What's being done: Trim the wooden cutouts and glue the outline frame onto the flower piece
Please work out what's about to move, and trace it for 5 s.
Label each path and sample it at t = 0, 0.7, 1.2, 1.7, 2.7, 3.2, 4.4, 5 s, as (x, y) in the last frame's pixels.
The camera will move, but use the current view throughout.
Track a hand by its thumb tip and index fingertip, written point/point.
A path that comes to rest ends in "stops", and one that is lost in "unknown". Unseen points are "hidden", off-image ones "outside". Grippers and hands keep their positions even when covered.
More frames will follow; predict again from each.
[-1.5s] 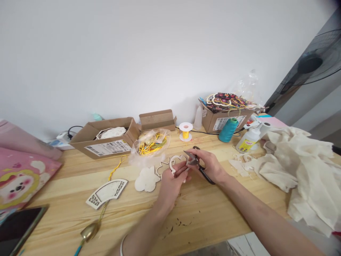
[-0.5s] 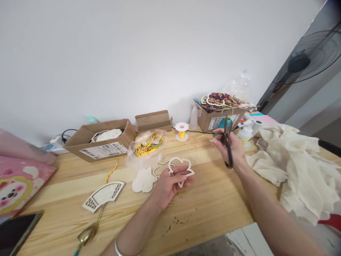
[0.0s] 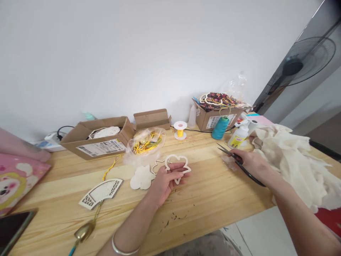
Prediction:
black-handled scissors: (239, 162) (198, 153) (199, 154) (196, 158) (191, 166) (190, 166) (191, 164) (197, 154)
flower-shaped wooden outline frame: (177, 167) (175, 169) (175, 169) (169, 161) (159, 162) (159, 163) (164, 163) (167, 164)
left hand: (184, 174)/(185, 165) (184, 172)/(185, 167) (179, 169)/(183, 165) (182, 165)/(185, 172) (172, 162)/(172, 167) (173, 161)/(173, 165) (176, 164)/(174, 173) (179, 168)/(180, 181)
right hand: (234, 158)/(229, 155) (184, 160)/(183, 151) (185, 159)/(184, 151) (184, 159)/(183, 151) (191, 168)/(183, 158) (189, 168)/(182, 158) (193, 163)/(186, 158) (197, 154)/(192, 147)

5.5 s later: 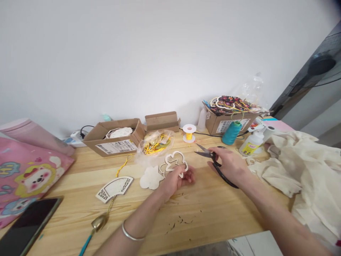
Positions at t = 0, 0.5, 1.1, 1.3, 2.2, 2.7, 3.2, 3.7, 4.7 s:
black-handled scissors: (216, 161) (217, 160) (236, 152) (214, 150) (202, 161) (201, 164) (200, 163) (199, 163) (206, 159)
flower-shaped wooden outline frame: (176, 164) (183, 152) (208, 154) (196, 158) (173, 155) (175, 156) (174, 155) (171, 155) (179, 161)
left hand: (187, 166)/(192, 172) (199, 153)/(196, 160) (224, 163)/(224, 177) (210, 169)/(210, 175) (180, 158)/(185, 161) (186, 162)/(184, 171) (184, 159)/(185, 164) (181, 157)/(183, 157) (187, 164)/(189, 166)
right hand: (210, 160)/(206, 152) (220, 161)/(214, 153) (221, 150)/(220, 145) (201, 152)/(199, 148) (200, 165)/(193, 152) (198, 166)/(193, 153) (199, 165)/(194, 152) (198, 165)/(193, 153) (205, 157)/(201, 148)

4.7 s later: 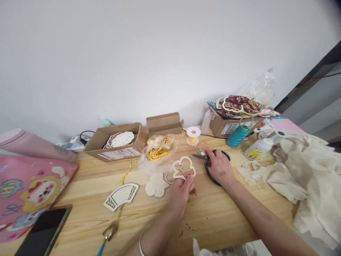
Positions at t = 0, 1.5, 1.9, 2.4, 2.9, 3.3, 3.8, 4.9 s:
black-handled scissors: (210, 162) (202, 167) stops
flower-shaped wooden outline frame: (184, 169) (174, 165) stops
left hand: (193, 172)/(195, 172) (185, 168)/(187, 169) (185, 168)/(188, 167) (186, 168)/(189, 168) (188, 168)/(190, 170) (188, 168)/(191, 171) (188, 169)/(190, 169) (187, 170)/(190, 168)
right hand: (209, 160)/(206, 150) (203, 167)/(196, 156) (202, 167)/(196, 155) (203, 166)/(196, 155) (202, 167)/(195, 156) (202, 165)/(196, 155) (203, 164)/(196, 155) (205, 162)/(199, 154)

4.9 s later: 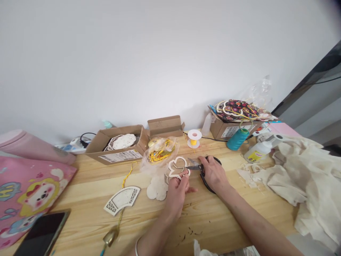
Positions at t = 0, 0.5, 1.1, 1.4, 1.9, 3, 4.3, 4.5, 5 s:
black-handled scissors: (202, 170) (205, 170) (202, 170) (205, 166) (199, 167) (240, 171) (200, 170) stops
right hand: (207, 165)/(201, 157) (207, 170)/(200, 159) (205, 168)/(200, 159) (208, 165)/(203, 156) (194, 166)/(190, 153) (228, 166)/(224, 158) (202, 169)/(196, 163) stops

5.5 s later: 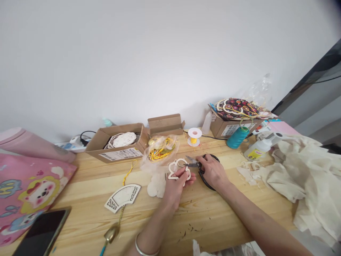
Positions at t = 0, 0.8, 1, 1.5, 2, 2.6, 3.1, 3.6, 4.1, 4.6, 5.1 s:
black-handled scissors: (201, 168) (201, 167) (202, 167) (207, 166) (201, 163) (221, 177) (213, 165) (205, 166) (206, 170) stops
flower-shaped wooden outline frame: (179, 170) (181, 171) (181, 171) (181, 170) (170, 163) (176, 162) (191, 165) (184, 166) (179, 165) stops
left hand: (190, 171)/(190, 168) (193, 173)/(193, 169) (194, 175)/(194, 171) (192, 175)/(193, 172) (181, 166)/(184, 164) (185, 168)/(182, 168) (194, 173)/(192, 174) (195, 174)/(198, 176) (190, 169)/(192, 170) (192, 170)/(194, 173) (191, 170)/(195, 173)
right hand: (203, 167)/(196, 160) (204, 167)/(196, 160) (205, 166)/(198, 159) (203, 162)/(198, 151) (206, 164)/(195, 160) (227, 176)/(217, 171) (200, 169)/(199, 160) (193, 168)/(193, 160) (205, 173)/(199, 159) stops

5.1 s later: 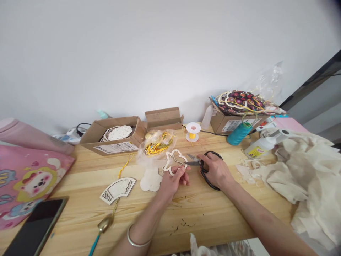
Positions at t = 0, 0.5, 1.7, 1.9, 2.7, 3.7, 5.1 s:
black-handled scissors: (203, 166) (202, 166) (211, 175) (219, 170) (209, 170) (209, 172) (207, 175)
flower-shaped wooden outline frame: (175, 162) (173, 164) (183, 170) (189, 173) (178, 166) stops
left hand: (187, 167)/(190, 169) (188, 170)/(191, 174) (194, 177)/(197, 184) (198, 182)/(200, 188) (194, 174)/(195, 183) (195, 178)/(190, 189) (194, 174)/(191, 185)
right hand: (203, 167)/(198, 157) (204, 166)/(199, 157) (213, 175)/(205, 165) (220, 171)/(212, 161) (205, 173)/(200, 162) (211, 173)/(204, 164) (209, 177)/(201, 167)

